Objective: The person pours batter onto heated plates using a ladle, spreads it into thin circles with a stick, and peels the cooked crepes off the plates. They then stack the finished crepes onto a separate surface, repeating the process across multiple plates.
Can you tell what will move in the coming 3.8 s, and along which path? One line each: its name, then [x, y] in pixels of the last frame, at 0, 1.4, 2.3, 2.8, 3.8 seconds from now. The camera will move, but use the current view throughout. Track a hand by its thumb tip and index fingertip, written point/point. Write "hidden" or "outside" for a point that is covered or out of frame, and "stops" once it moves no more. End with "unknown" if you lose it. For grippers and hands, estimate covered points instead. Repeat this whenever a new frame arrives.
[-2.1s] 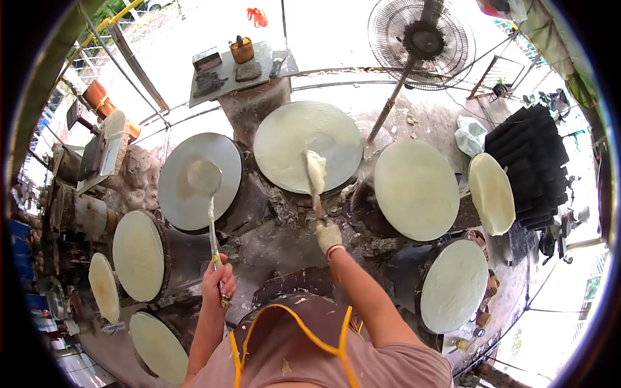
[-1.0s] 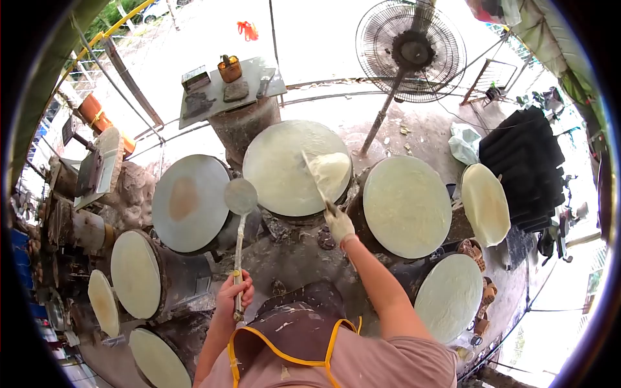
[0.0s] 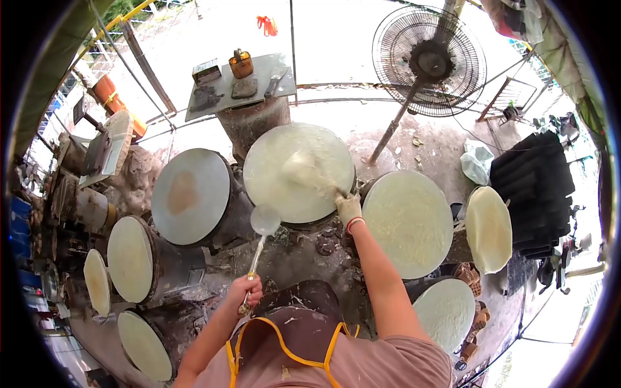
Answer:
long-handled metal ladle: [257, 254] [169, 250] [184, 186] [166, 183] [140, 201]
flat wooden spreading stick: [332, 186] [277, 173] [218, 191] [205, 198] [188, 186]
left hand: [258, 278]/[256, 281] [180, 270]/[180, 269] [185, 215]/[184, 208] [163, 210]/[162, 201] [133, 228]/[133, 215]
right hand: [333, 200]/[332, 195] [286, 191]/[287, 182] [220, 211]/[222, 200] [199, 207]/[207, 202] [185, 194]/[190, 190]

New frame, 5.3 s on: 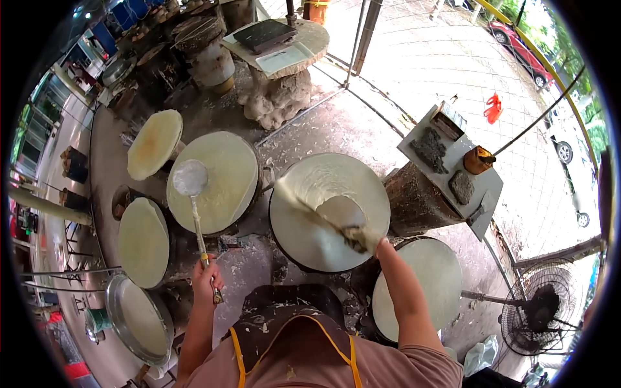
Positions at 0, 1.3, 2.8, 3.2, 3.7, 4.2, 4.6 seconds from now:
long-handled metal ladle: [198, 227] [193, 263] [188, 290] [243, 321] [252, 316] [230, 299] [236, 292]
flat wooden spreading stick: [330, 223] [336, 268] [322, 285] [337, 290] [343, 295] [361, 280] [346, 259]
left hand: [212, 263]/[213, 256] [197, 295]/[201, 289] [187, 318]/[191, 313] [241, 352]/[245, 345] [248, 350]/[251, 342] [226, 331]/[229, 324] [232, 323]/[234, 316]
right hand: [349, 231]/[344, 235] [343, 282]/[340, 278] [309, 299]/[309, 297] [340, 308]/[343, 305] [344, 313]/[348, 309] [352, 281]/[358, 273] [347, 274]/[350, 266]

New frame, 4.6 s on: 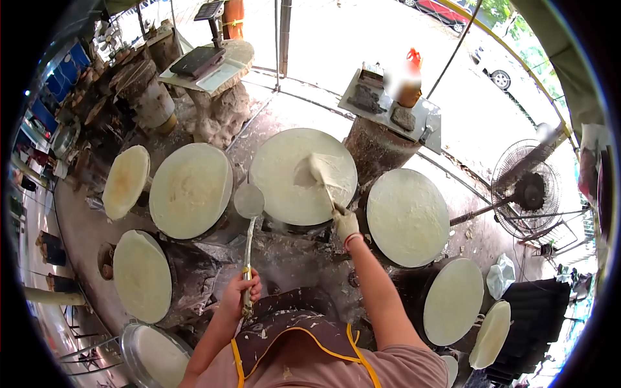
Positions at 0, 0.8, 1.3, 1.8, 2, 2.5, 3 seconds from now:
long-handled metal ladle: [248, 244] [275, 245] [289, 220] [247, 276] [187, 311] [126, 349] [119, 354]
flat wooden spreading stick: [331, 199] [339, 181] [319, 223] [337, 212] [298, 222] [137, 239] [111, 236]
thin round pale crepe: [142, 275] [142, 275] [142, 275] [142, 275] [142, 275] [142, 275] [127, 279]
left hand: [254, 279]/[254, 273] [283, 268]/[281, 273] [302, 243]/[299, 247] [254, 296]/[258, 296] [203, 330]/[204, 327] [137, 358]/[137, 355] [128, 360]/[128, 358]
right hand: [338, 210]/[337, 205] [345, 197]/[342, 195] [331, 240]/[328, 240] [339, 231]/[336, 233] [296, 238]/[295, 241] [141, 250]/[147, 242] [118, 255]/[120, 254]

